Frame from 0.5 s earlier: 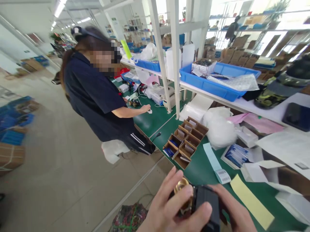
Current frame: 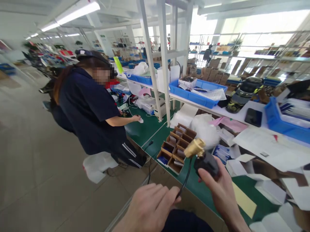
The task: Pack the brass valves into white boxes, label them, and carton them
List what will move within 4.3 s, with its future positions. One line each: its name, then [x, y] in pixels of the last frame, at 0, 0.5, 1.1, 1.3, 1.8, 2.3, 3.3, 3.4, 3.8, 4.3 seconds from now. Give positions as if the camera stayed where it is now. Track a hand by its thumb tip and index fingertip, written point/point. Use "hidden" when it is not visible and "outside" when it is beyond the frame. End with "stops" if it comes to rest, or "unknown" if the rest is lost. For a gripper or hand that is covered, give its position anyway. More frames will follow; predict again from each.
brass valve with black actuator and cable: [202, 159] [167, 157] [146, 196] [161, 161] [159, 192] [179, 173] [203, 187] [197, 209] [206, 185] [198, 192]
left hand: [174, 197]/[180, 192] [148, 191]/[149, 196] [145, 174]/[145, 177] [156, 183]/[157, 191] [144, 181]/[146, 186] [165, 191]/[164, 198] [184, 211]/[182, 215] [185, 200]/[182, 204] [185, 216]/[186, 220] [192, 199]/[190, 208]
right hand: [201, 170]/[202, 160] [166, 174]/[173, 157] [154, 199]/[157, 182] [162, 172]/[163, 160] [170, 186]/[168, 185] [183, 184]/[181, 174] [200, 202]/[206, 186] [200, 217]/[202, 203] [205, 195]/[209, 183] [207, 202]/[200, 189]

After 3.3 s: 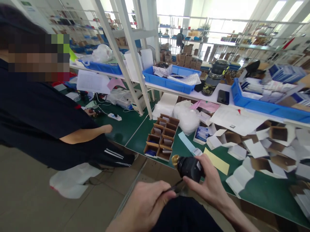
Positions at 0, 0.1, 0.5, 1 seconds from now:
brass valve with black actuator and cable: [187, 167] [184, 188] [190, 164] [184, 173]
left hand: [174, 193]/[173, 197] [174, 184]/[171, 188] [176, 197]/[177, 199] [180, 180]/[180, 188]
right hand: [187, 180]/[191, 165] [189, 192]/[189, 180] [191, 172]/[194, 161] [192, 178]/[186, 169]

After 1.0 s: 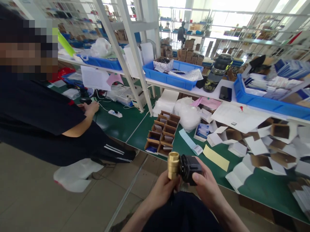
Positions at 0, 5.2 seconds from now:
brass valve with black actuator and cable: [185, 169] [169, 144]
left hand: [181, 175]/[181, 183] [170, 141]/[166, 137]
right hand: [194, 174]/[187, 165] [173, 140]/[171, 139]

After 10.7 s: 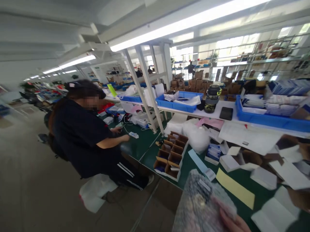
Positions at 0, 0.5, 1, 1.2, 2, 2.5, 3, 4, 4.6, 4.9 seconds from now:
brass valve with black actuator and cable: hidden [195, 211] [206, 217] [205, 217] [197, 220] [193, 209] [198, 221] [189, 209] [184, 204] [182, 211]
bubble wrap bag: hidden outside outside outside outside [199, 220] outside [194, 212] [187, 203] [184, 215]

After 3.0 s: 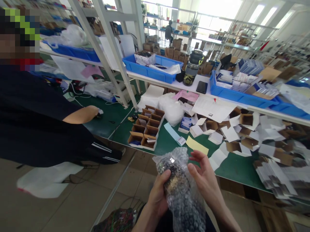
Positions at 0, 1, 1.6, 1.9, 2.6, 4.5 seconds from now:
brass valve with black actuator and cable: [174, 175] [167, 169] [163, 167] [161, 172] [130, 177] [159, 147]
bubble wrap bag: [180, 184] [171, 170] [165, 165] [163, 175] [136, 186] [160, 147]
left hand: [170, 170]/[175, 165] [177, 168]/[168, 160] [167, 170]/[167, 160] [159, 160]/[166, 159] [142, 180]/[123, 162] unknown
right hand: [188, 163]/[192, 153] [182, 168]/[178, 161] [173, 187]/[167, 168] [163, 217]/[152, 205] [146, 206]/[148, 206] [158, 152]/[165, 142]

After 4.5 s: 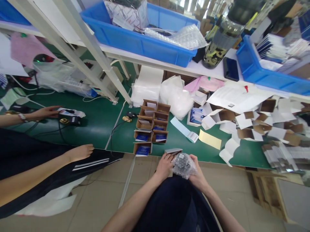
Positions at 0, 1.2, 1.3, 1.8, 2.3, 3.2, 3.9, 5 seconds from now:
brass valve with black actuator and cable: [183, 165] [175, 158] [174, 157] [173, 156] [175, 157] hidden hidden hidden
bubble wrap bag: [184, 165] [175, 158] [174, 157] [173, 156] [175, 157] hidden [180, 153] hidden
right hand: [183, 172]/[188, 156] [180, 157]/[175, 152] [180, 156]/[174, 150] [175, 157]/[175, 152] [177, 158]/[177, 155] [178, 156]/[178, 155] [197, 170]/[195, 166] [184, 157]/[184, 154]

